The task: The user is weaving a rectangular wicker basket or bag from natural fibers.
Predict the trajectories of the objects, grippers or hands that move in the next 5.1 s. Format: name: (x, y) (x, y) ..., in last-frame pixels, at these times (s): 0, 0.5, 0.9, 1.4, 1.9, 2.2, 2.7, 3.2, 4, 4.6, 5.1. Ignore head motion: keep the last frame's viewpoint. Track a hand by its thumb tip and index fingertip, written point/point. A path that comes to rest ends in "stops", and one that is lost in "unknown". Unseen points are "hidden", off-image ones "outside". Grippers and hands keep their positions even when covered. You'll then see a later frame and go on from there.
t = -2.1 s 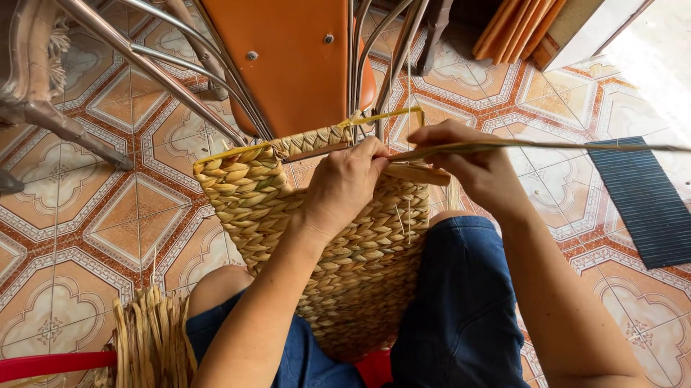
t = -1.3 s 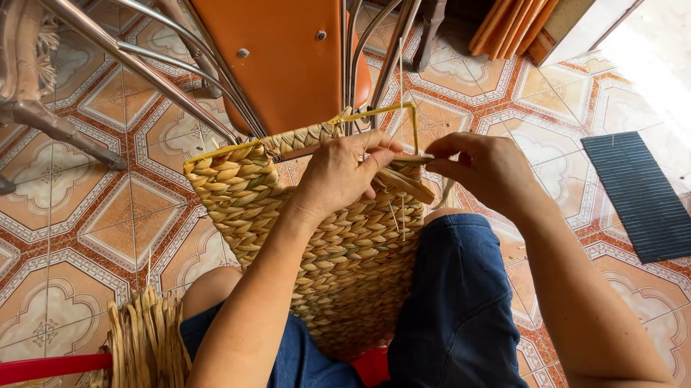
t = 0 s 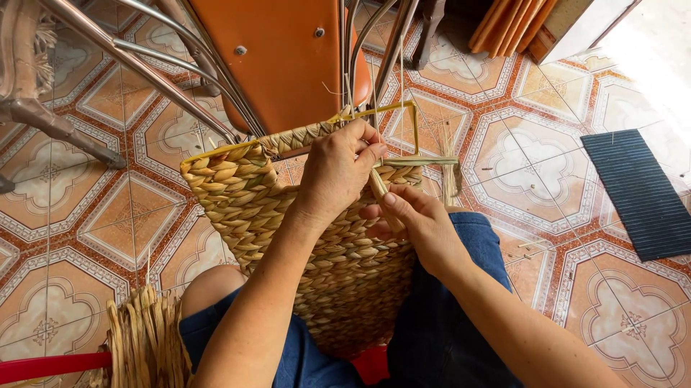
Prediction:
left hand: (385, 147)/(376, 145) (394, 163)/(396, 163) (393, 157)/(391, 150) (409, 154)/(411, 146) (345, 162)/(337, 160) (358, 154)/(350, 160) (368, 193)/(349, 183) (367, 172)/(346, 176) (170, 343)/(158, 345) (165, 336)/(161, 337) (156, 270)/(157, 260)
right hand: (390, 195)/(374, 195) (405, 155)/(413, 146) (410, 150)/(411, 146) (414, 158)/(424, 145) (411, 158)/(424, 149) (421, 152)/(425, 150) (401, 176)/(399, 161) (419, 154)/(416, 156) (424, 152)/(423, 153) (427, 150)/(422, 151) (430, 152)/(427, 153)

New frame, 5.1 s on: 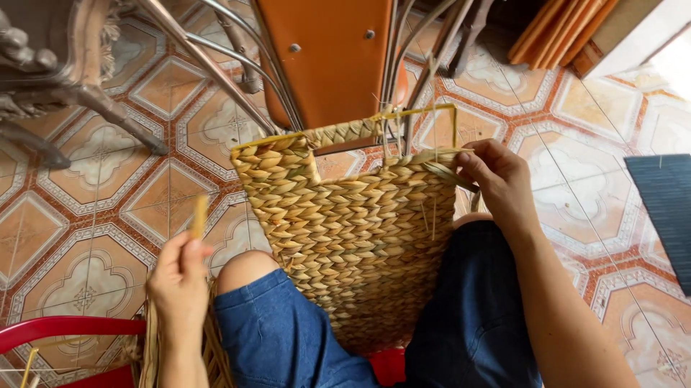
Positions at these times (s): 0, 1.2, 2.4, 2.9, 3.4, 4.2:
long dried fiber strand: (188, 259) (600, 220) (615, 191) (458, 53) (428, 112) (580, 94)
left hand: (194, 242)/(195, 234) (445, 156)/(441, 144) (444, 150)/(440, 146) (447, 163)/(435, 163) (440, 137)/(435, 145) (471, 160)/(463, 130)
right hand: (465, 154)/(461, 155) (484, 163)/(484, 153) (476, 162)/(483, 155) (433, 156)/(432, 130) (457, 113)/(446, 118) (575, 106)/(581, 97)

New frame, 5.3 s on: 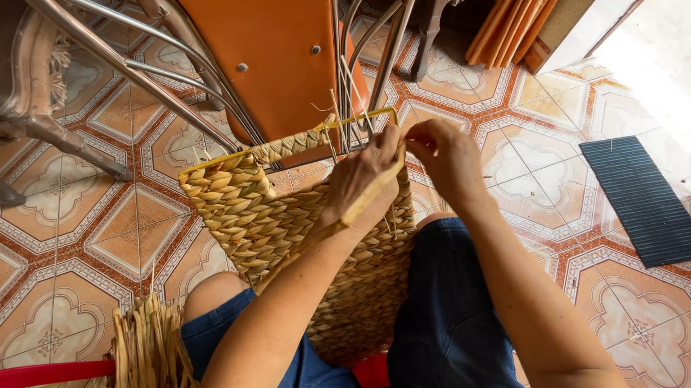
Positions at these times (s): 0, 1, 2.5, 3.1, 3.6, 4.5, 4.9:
long dried fiber strand: (329, 230) (392, 229) (298, 289) (330, 263) (316, 287) (221, 242) (305, 201)
left hand: (395, 148)/(395, 142) (389, 180)/(376, 181) (378, 196)/(388, 188) (397, 145)/(393, 138) (343, 169)/(331, 155) (311, 141)/(343, 150) (379, 130)/(371, 123)
right hand: (409, 144)/(413, 139) (405, 153)/(393, 147) (398, 149)/(390, 136) (403, 133)/(402, 128) (388, 155)/(385, 139) (374, 145)/(373, 138) (390, 137)/(384, 130)

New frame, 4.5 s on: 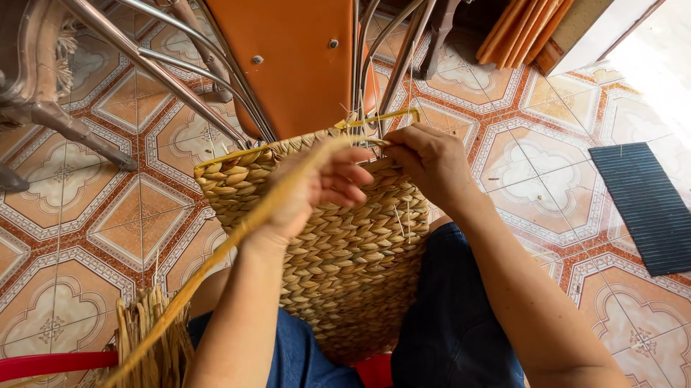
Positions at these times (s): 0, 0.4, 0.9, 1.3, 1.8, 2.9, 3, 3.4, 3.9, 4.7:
long dried fiber strand: (232, 239) (317, 201) (221, 184) (226, 187) (221, 186) (233, 209) (230, 211) (243, 222) (177, 152) (309, 93)
left hand: (328, 140)/(359, 151) (398, 132)/(390, 125) (353, 160)/(330, 125) (326, 190)/(318, 190) (349, 196)/(346, 182) (315, 177)/(308, 164) (354, 194)/(336, 165) (328, 215)/(325, 211) (360, 216)/(335, 194) (368, 135)/(365, 128)
right hand: (390, 147)/(389, 140) (406, 139)/(400, 132) (380, 149)/(380, 150) (388, 142)/(395, 140) (376, 176)/(370, 150) (373, 149)/(375, 146) (371, 149)/(377, 147) (366, 187)/(359, 156) (368, 154)/(374, 137) (366, 165)/(363, 146)

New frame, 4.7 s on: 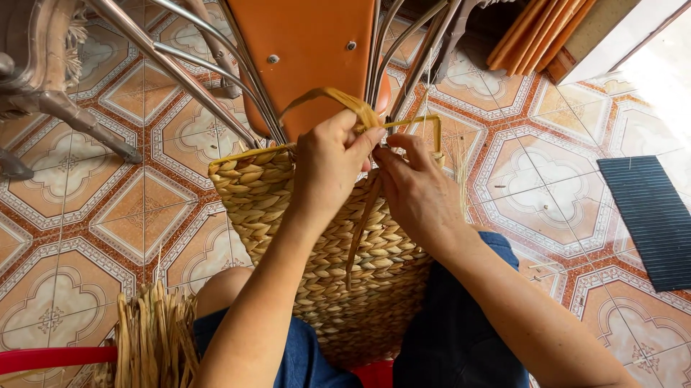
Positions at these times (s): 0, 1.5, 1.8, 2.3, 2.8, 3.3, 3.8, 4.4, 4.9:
long dried fiber strand: (324, 94) hidden hidden (353, 171) (249, 215) (249, 226) (470, 129) (464, 141) (377, 284)
left hand: (382, 139)/(379, 131) (387, 168)/(379, 158) (380, 167)/(372, 151) (355, 178)/(343, 184) (155, 248)/(172, 256) (131, 266)/(169, 283) (399, 206)/(362, 191) (359, 167)/(347, 169) (365, 161)/(359, 161)
right hand: (378, 170)/(377, 150) (382, 153)/(375, 149) (389, 157)/(384, 145) (374, 159)/(362, 163) (430, 145)/(464, 95) (356, 182)/(377, 139) (488, 120)/(462, 126) (486, 139)/(467, 134) (437, 292)/(421, 291)

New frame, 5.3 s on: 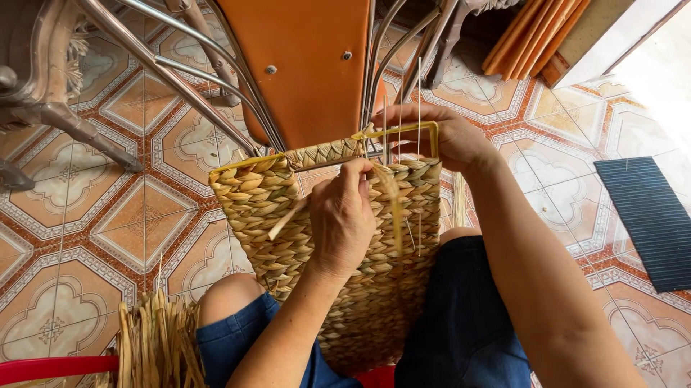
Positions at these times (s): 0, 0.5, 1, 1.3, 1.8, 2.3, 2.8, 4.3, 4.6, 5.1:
long dried fiber strand: (397, 226) (402, 235) (399, 238) (398, 242) (390, 246) (389, 248) (388, 250) (437, 200) (438, 199) (451, 146)
left hand: (367, 178)/(366, 166) (372, 175)/(368, 163) (381, 155)/(380, 154) (387, 157)/(376, 154) (360, 162)/(358, 175) (403, 222)/(412, 217) (362, 160)/(375, 157) (395, 156)/(402, 150) (391, 147)/(398, 144) (406, 156)/(399, 156)
right hand: (413, 111)/(397, 107) (382, 155)/(371, 142) (395, 146)/(388, 140) (392, 146)/(385, 138) (483, 97)/(469, 98) (379, 209)/(378, 178) (410, 207)/(391, 208) (434, 169)/(432, 142) (443, 165)/(456, 160) (449, 165)/(449, 152)

